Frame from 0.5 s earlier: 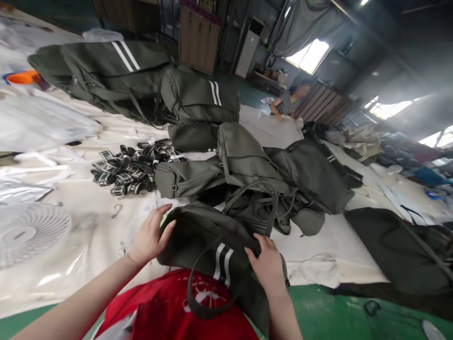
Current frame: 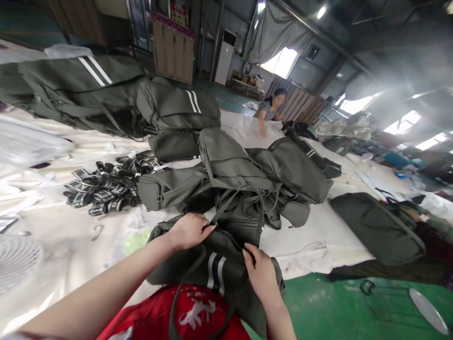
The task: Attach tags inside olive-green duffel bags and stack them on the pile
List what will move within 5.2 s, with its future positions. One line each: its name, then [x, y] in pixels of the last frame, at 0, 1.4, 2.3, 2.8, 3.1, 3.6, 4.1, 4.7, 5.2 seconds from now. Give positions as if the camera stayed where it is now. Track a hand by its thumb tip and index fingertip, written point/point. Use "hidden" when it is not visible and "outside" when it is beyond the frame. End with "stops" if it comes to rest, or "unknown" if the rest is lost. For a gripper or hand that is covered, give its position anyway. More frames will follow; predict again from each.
left hand: [215, 227]/[206, 232] [205, 237]/[201, 240] unknown

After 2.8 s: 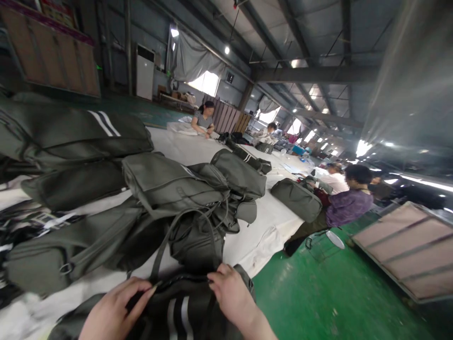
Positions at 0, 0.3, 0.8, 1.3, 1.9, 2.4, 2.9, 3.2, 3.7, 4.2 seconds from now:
olive duffel bag with white stripes: [180, 307] [168, 320] [170, 322] [175, 321] [171, 315] [169, 314] [175, 319] [171, 318] [158, 332] outside
right hand: [218, 281]/[208, 282] [221, 279]/[210, 269] [257, 277]/[253, 270] [176, 310]/[173, 306] [171, 310]/[172, 296] [162, 324]/[162, 327] [167, 329]/[155, 336] outside outside [140, 323]/[141, 326]

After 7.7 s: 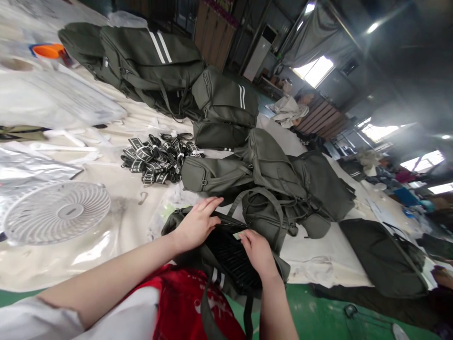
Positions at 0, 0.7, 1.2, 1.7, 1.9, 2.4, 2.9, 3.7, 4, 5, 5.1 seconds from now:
olive duffel bag with white stripes: [225, 253] [225, 250] [212, 242] [214, 255] [219, 261] [198, 251] [201, 248] [208, 257] stops
bundle of white tag strings: hidden hidden hidden hidden hidden [143, 229] [132, 216] [186, 244] [186, 248] [151, 226] hidden
left hand: [214, 226]/[221, 225] [200, 229]/[214, 217] [201, 235]/[213, 220] [196, 232]/[209, 221] [192, 228]/[206, 219] [133, 227]/[133, 221] [116, 231]/[120, 231] [163, 255]/[163, 269] [160, 259]/[161, 273] [143, 227]/[144, 214] [174, 244]/[181, 221]
right hand: [241, 234]/[238, 240] [249, 245]/[251, 249] unknown

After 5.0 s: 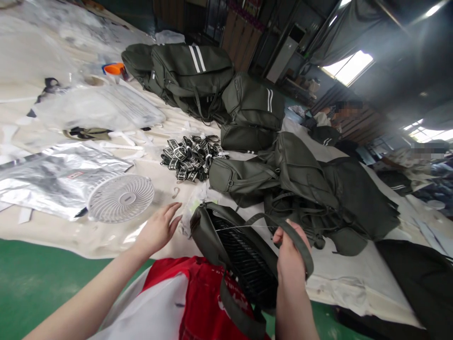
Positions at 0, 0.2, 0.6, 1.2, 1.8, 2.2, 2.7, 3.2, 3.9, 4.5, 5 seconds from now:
olive duffel bag with white stripes: [241, 255] [240, 255] [241, 255] [242, 254] [244, 255] [243, 255] [244, 254] [244, 253] [244, 255] [228, 233] hidden
single thin white tag string: [239, 227] [236, 228] [248, 243] [246, 228] [246, 234] [244, 234] [246, 231] [246, 231] [244, 234] hidden hidden
left hand: [182, 216]/[182, 205] [211, 236]/[216, 216] [220, 251]/[213, 260] [239, 242]/[238, 240] [247, 234]/[244, 233] [243, 233]/[243, 233] [241, 231]/[242, 234] [240, 233]/[242, 232] [245, 234]/[243, 234] [238, 239]/[237, 239] [203, 163]/[203, 161]
right hand: [287, 220]/[280, 227] [285, 221]/[278, 228] [262, 262]/[257, 249] [256, 231]/[249, 229] [251, 234]/[252, 236] [250, 236]/[252, 245] [250, 230]/[252, 237] [252, 230]/[254, 236] [246, 232]/[246, 235] [244, 240]/[240, 237] unknown

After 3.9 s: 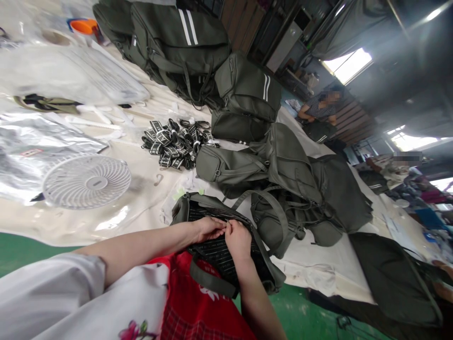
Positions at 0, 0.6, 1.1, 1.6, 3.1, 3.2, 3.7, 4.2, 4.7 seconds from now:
olive duffel bag with white stripes: [225, 246] [210, 224] hidden hidden [229, 243] stops
single thin white tag string: [226, 225] hidden hidden hidden [233, 215] [233, 218] [232, 218] [229, 220] [230, 215]
folded black-and-white shoulder strap: hidden hidden [176, 143] [154, 128] [227, 218] stops
left hand: [228, 225]/[226, 225] [220, 230]/[218, 230] [185, 149]/[186, 147] [158, 128]/[157, 129] [230, 227]/[225, 228] [231, 226]/[224, 229] [223, 224]/[224, 206] [222, 221]/[227, 207] [224, 221]/[225, 213]

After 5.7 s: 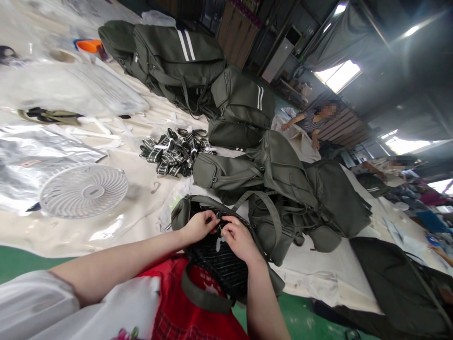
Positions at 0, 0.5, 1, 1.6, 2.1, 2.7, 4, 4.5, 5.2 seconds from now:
single thin white tag string: [219, 222] [219, 224] [219, 225] [218, 225] [222, 223] [222, 224] [226, 231] [220, 237] [220, 236]
left hand: [220, 220]/[215, 224] [215, 228]/[216, 226] [219, 226]/[217, 225] [217, 221]/[219, 223] [219, 225]/[220, 221] [225, 224]/[224, 222] [223, 226]/[217, 231] [223, 238]/[216, 240] [222, 236]/[217, 240]
right hand: [226, 232]/[221, 236] [225, 232]/[220, 237] [223, 229]/[218, 233] [222, 229]/[218, 235] [227, 233]/[224, 226] [220, 230]/[222, 234] [233, 233]/[230, 233] [227, 237]/[222, 238] [223, 240]/[224, 230]

